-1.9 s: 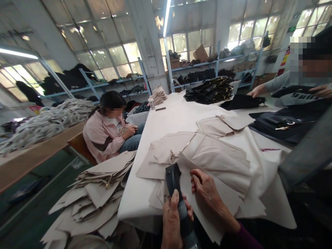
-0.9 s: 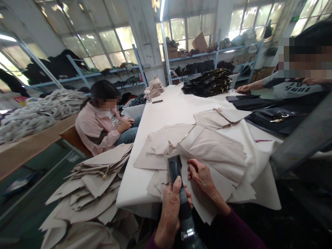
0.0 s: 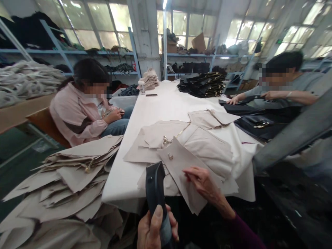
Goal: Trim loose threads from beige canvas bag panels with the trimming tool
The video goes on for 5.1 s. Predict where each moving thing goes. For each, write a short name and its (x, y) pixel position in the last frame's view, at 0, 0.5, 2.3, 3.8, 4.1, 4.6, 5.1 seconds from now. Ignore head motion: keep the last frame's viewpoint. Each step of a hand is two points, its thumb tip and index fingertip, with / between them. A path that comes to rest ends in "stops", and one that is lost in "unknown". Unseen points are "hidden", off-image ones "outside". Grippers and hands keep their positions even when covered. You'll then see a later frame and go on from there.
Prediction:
black handheld thread trimmer: (158, 202) hidden hidden hidden (173, 183) (173, 186) (161, 188)
beige canvas bag panel with zipper: (195, 159) (194, 159) (212, 171) (159, 183) (154, 186) (152, 185) (160, 160)
right hand: (191, 173)/(185, 173) (216, 191)/(218, 189) (195, 130)/(198, 129) (181, 149)/(185, 152) (183, 153)/(189, 159) (182, 148)/(189, 157) (185, 116)/(185, 115)

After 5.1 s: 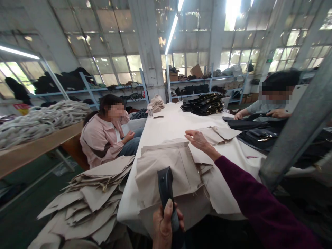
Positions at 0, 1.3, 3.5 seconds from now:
black handheld thread trimmer: (169, 202) (186, 227) hidden
beige canvas bag panel with zipper: (167, 176) (166, 206) (190, 166)
left hand: (171, 199)/(176, 208) (186, 234)/(194, 243) unknown
right hand: (186, 137)/(186, 136) (195, 206)/(191, 193) (177, 165)/(171, 162)

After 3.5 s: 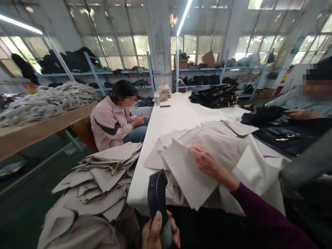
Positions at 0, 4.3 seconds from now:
beige canvas bag panel with zipper: (205, 159) (189, 175)
right hand: (191, 157)/(185, 153) (195, 181)/(186, 167)

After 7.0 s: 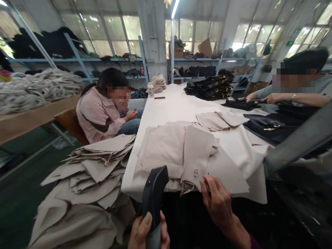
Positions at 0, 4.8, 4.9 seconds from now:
beige canvas bag panel with zipper: (189, 156) (182, 171) (184, 172)
right hand: (201, 178)/(199, 175) (184, 153)/(183, 153) (185, 157)/(185, 156)

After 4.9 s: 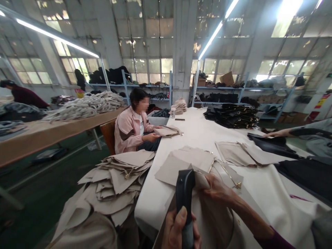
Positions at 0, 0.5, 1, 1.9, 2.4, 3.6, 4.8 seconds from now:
black handheld thread trimmer: (185, 205) (182, 202) (188, 206) (179, 205) (182, 213) (200, 230) (187, 216)
beige canvas bag panel with zipper: (203, 211) (202, 211) (202, 208) (193, 193) (189, 196) (184, 215) (180, 217)
left hand: (182, 203)/(191, 216) (180, 200)/(190, 213) (184, 203)/(195, 217) (178, 201)/(187, 213) (180, 200)/(188, 212) (201, 235)/outside (190, 216)/(197, 228)
right hand: (205, 193)/(205, 192) (202, 189)/(202, 190) (201, 188)/(201, 189) (194, 162)/(195, 164) (218, 210)/(214, 205) (213, 190)/(211, 188) (213, 196)/(210, 193)

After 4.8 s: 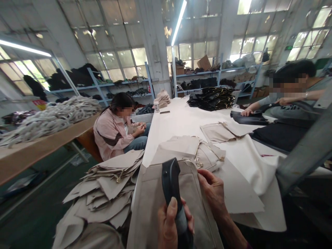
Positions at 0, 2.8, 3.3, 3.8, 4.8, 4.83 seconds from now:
black handheld thread trimmer: (174, 197) hidden (184, 176) (187, 175) (180, 181) (178, 181)
beige canvas bag panel with zipper: (169, 201) (176, 155) (172, 159) (179, 158) (175, 166) (175, 167)
right hand: (197, 174)/(195, 172) (171, 176)/(166, 171) (187, 196)/(183, 190) (189, 190)/(194, 193) (179, 194)/(181, 194) (177, 193)/(179, 193)

